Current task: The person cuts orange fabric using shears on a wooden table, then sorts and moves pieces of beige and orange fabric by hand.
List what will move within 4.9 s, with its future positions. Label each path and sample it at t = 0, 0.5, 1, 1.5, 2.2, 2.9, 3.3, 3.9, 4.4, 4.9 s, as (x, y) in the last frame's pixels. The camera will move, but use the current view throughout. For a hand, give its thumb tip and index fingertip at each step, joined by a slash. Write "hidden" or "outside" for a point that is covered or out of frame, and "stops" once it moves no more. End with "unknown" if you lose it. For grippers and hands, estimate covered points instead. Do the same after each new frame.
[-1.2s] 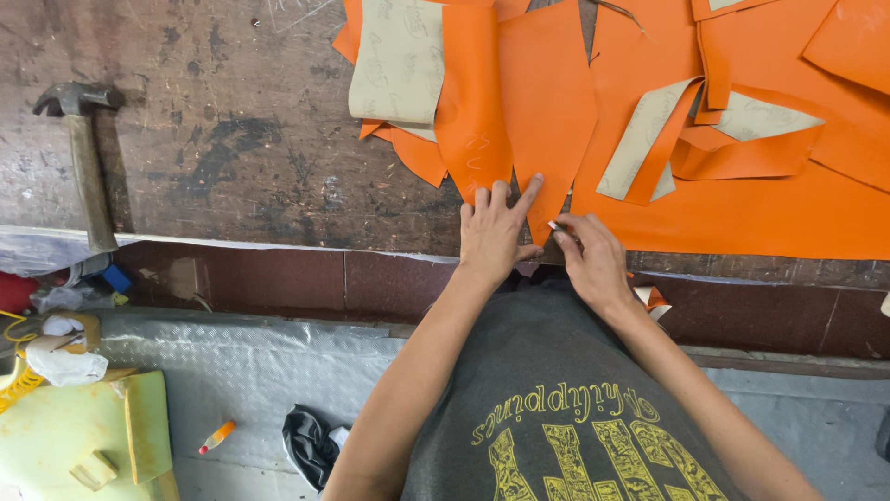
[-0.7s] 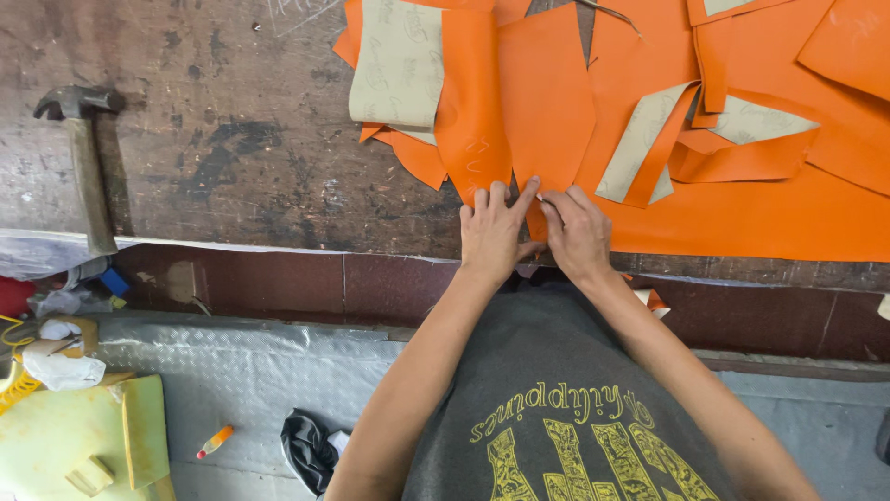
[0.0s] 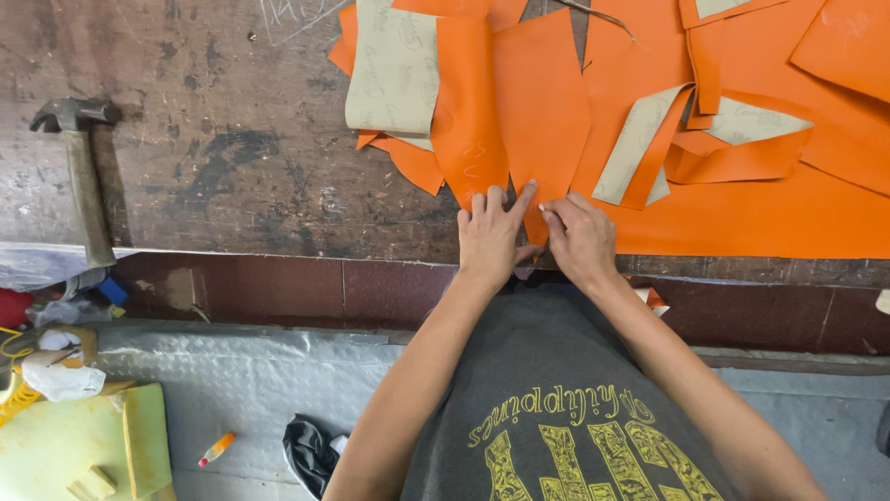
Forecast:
small marking pen: (544, 209) (548, 208) (586, 217) (768, 229) (828, 234) (866, 211) (807, 226) (739, 226) hidden hidden
pointed orange fabric piece with beige back: (467, 111) (467, 111) (467, 111) (476, 121) (491, 117) (589, 106) (498, 28) outside stops
tapered orange fabric piece: (540, 118) (540, 118) (540, 118) (540, 118) (540, 118) (502, 75) (418, 15) (377, 53) stops
long plain orange fabric piece: hidden hidden hidden hidden outside outside outside outside outside (673, 28)
left hand: (535, 253)/(532, 182) (535, 253)/(532, 182) (540, 246)/(528, 180) (472, 155)/(431, 132) (476, 148)/(456, 142) (566, 136)/(502, 97) (448, 62)/outside (602, 50)/(615, 14) (685, 146)/(691, 70) outside
right hand: (546, 213)/(547, 208) (550, 211)/(550, 208) (586, 220)/(588, 220) (794, 202)/(763, 214) (836, 193)/(816, 194) (868, 167)/(847, 170) (807, 186)/(784, 187) (731, 194)/(714, 179) outside outside

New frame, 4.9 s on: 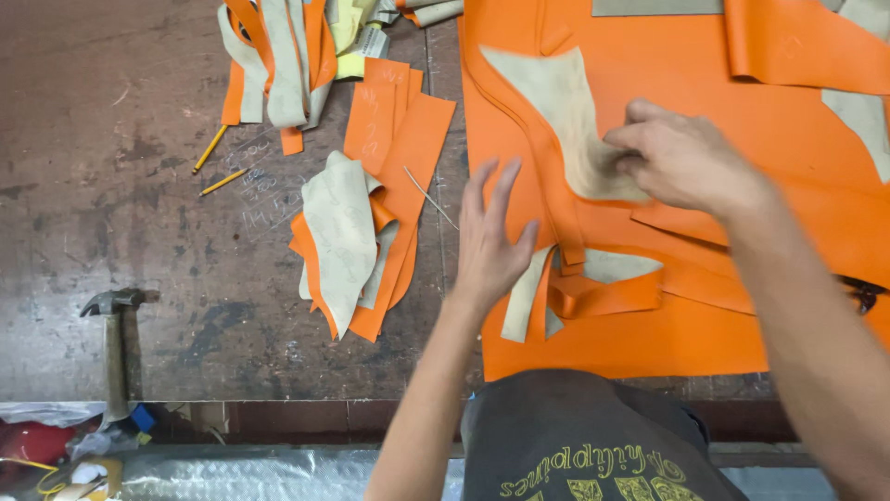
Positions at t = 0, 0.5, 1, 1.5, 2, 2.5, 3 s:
long beige-backed orange fabric piece with white marking: (567, 118) (622, 325) (480, 309) (485, 263) (585, 195) (555, 313) (575, 355)
long plain orange fabric piece: (538, 201) (548, 250) (562, 316) (519, 302) (485, 272) (472, 276) (472, 276)
left hand: (533, 226)/(515, 163) (569, 340)/(579, 296) (388, 348)/(394, 302) (418, 256)/(403, 235) (374, 288)/(379, 268) (446, 331)/(446, 280) (452, 339)/(455, 333)
right hand: (634, 168)/(622, 155) (657, 155)/(626, 137) (568, 184)/(581, 184) (605, 213)/(599, 215) (604, 97)/(603, 116) (731, 303)/(687, 295) (710, 367)/(687, 360)

